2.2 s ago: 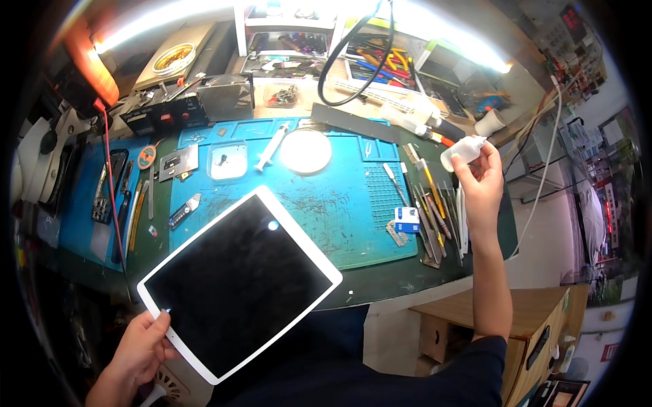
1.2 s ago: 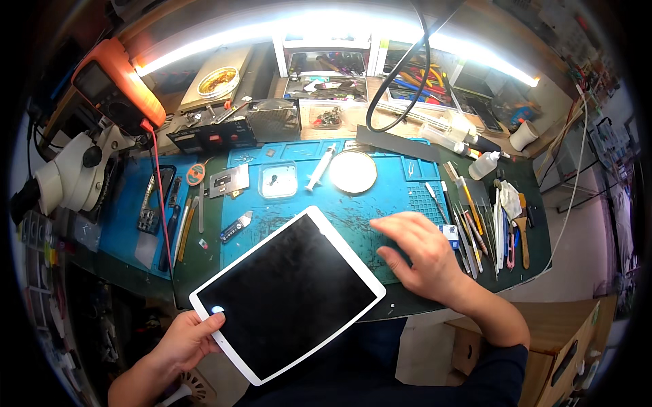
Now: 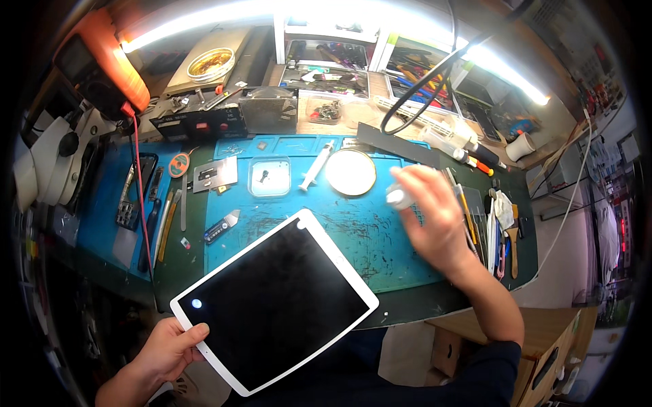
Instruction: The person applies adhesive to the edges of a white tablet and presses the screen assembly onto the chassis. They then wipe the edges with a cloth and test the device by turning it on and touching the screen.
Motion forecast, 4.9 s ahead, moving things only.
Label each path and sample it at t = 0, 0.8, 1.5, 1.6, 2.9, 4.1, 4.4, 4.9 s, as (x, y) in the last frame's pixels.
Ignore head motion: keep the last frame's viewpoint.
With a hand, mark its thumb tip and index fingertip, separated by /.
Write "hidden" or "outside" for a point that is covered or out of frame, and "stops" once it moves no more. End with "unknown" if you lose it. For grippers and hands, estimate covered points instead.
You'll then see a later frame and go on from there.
small translucent squeeze bottle: (400, 196) (347, 204) (357, 218) (360, 218) (495, 179) (491, 174) (455, 204) (397, 242)
left hand: (201, 325)/(211, 326) (202, 326)/(208, 331) (200, 326)/(209, 329) (199, 325)/(209, 328) (210, 322)/(218, 331) (206, 355)/(209, 331) (217, 353)/(219, 342) (212, 340)/(206, 342)
right hand: (408, 205)/(400, 174) (362, 216)/(337, 195) (373, 226)/(356, 206) (376, 226)/(360, 204) (354, 319)/(357, 287) (479, 176)/(494, 164) (440, 217)/(456, 184) (397, 246)/(389, 228)

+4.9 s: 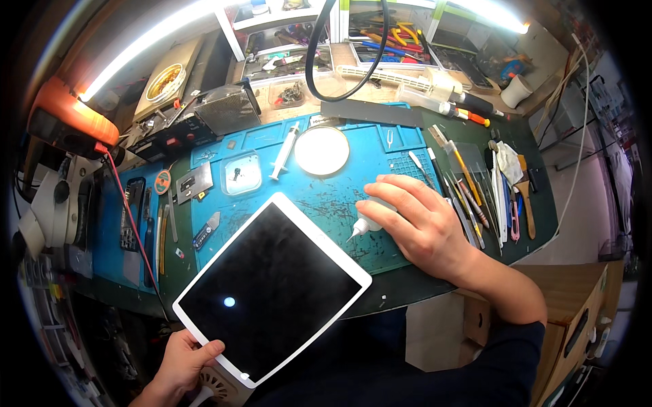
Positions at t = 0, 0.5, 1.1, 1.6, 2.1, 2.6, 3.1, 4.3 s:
small translucent squeeze bottle: (372, 219) (365, 222) (361, 220) (352, 214) (341, 205) (328, 195) (314, 187) (364, 228)
right hand: (383, 221)/(367, 204) (380, 230)/(357, 221) (377, 230)/(357, 219) (369, 221)/(347, 215) (360, 212)/(339, 201) (345, 206)/(326, 189) (336, 200)/(309, 183) (381, 233)/(361, 220)

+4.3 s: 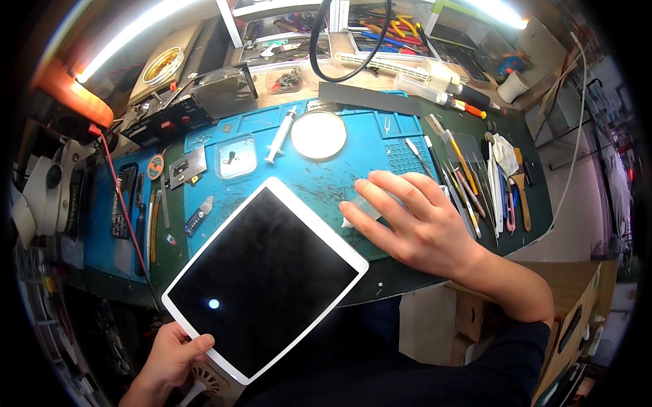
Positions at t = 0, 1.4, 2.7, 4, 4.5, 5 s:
white tablet with black screen: (264, 281) (262, 280) (296, 286) (302, 308) (284, 318) (285, 300)
small translucent squeeze bottle: (363, 210) (450, 172) (475, 118) stops
left hand: (210, 337)/(206, 340) (206, 333)/(203, 335) (274, 354)/(279, 340) (341, 377)/(313, 352) (333, 401)/(285, 366) (275, 360)/(267, 341)
right hand: (377, 218)/(358, 205) (442, 188)/(454, 152) (329, 355)/(305, 343) (376, 361)/(365, 346) (376, 367)/(362, 352) (319, 370)/(312, 357)

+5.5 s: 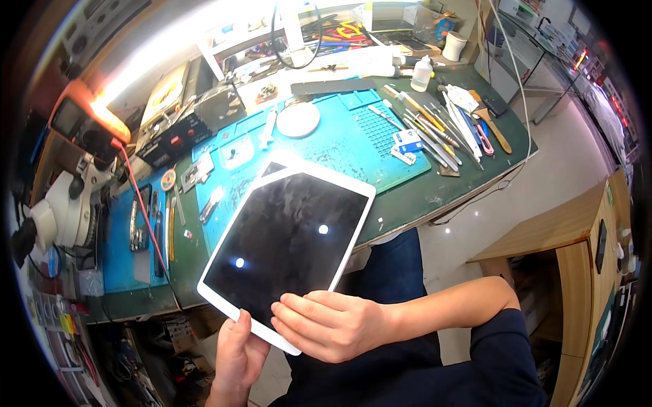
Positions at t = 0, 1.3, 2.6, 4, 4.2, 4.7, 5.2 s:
white tablet with black screen: (287, 249) (272, 246) (271, 247) (266, 257) stops
blue and white plastic card: (407, 141) (407, 141) (407, 141) (370, 194) stops
left hand: (239, 313)/(258, 306) (224, 314)/(228, 323) (214, 308)/(224, 306) (221, 309)/(224, 318) (221, 311)/(223, 320) (220, 313)/(227, 318) (220, 312)/(230, 320)
right hand: (299, 327)/(288, 315) (348, 253)/(356, 176) (346, 251)/(352, 188) (364, 208)/(354, 188) stops

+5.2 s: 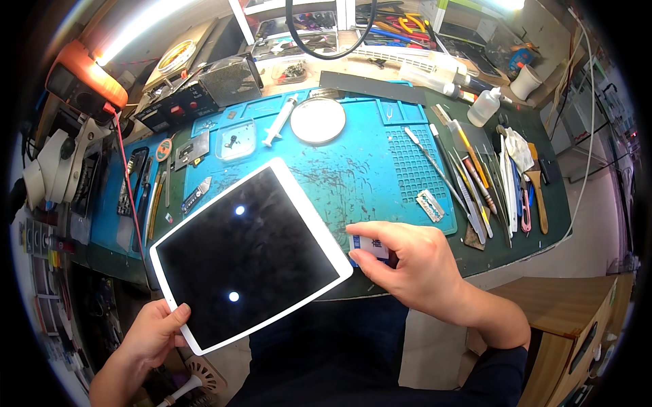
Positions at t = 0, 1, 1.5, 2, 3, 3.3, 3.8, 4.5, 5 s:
white tablet with black screen: (250, 256) (247, 257) (245, 260) (252, 272) (259, 278) (288, 267) (314, 269) stops
blue and white plastic card: (368, 248) (385, 226) (402, 213) stops
left hand: (186, 305)/(196, 310) (164, 285)/(176, 293) (171, 275)/(180, 289) (179, 291)/(197, 305) (199, 294)/(217, 301) (230, 316)/(259, 316) (259, 322)/(291, 326) (261, 311)/(290, 317) (263, 315)/(290, 319)
right hand: (359, 255)/(356, 232) (383, 219)/(381, 200) (330, 300)/(329, 224) (337, 302)/(341, 235) (310, 354)/(300, 294) (286, 400)/(278, 352) (304, 358)/(292, 331) (307, 342)/(299, 314) (307, 343)/(298, 316)

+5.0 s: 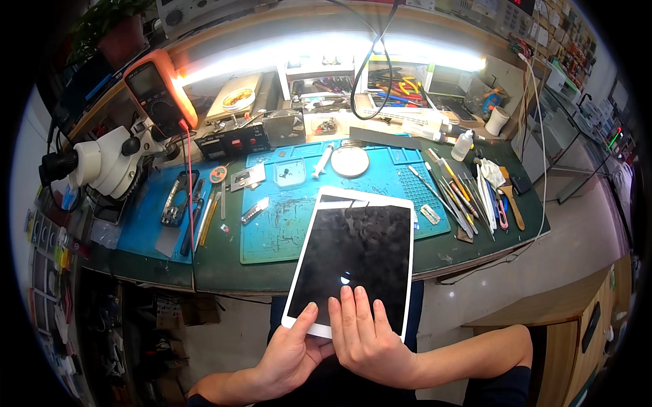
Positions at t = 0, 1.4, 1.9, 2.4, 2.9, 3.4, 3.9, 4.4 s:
right hand: (347, 326)/(341, 300) (349, 328)/(342, 301) (352, 328)/(348, 300) (359, 323)/(356, 296) (357, 324)/(354, 298) (358, 325)/(355, 300) stops

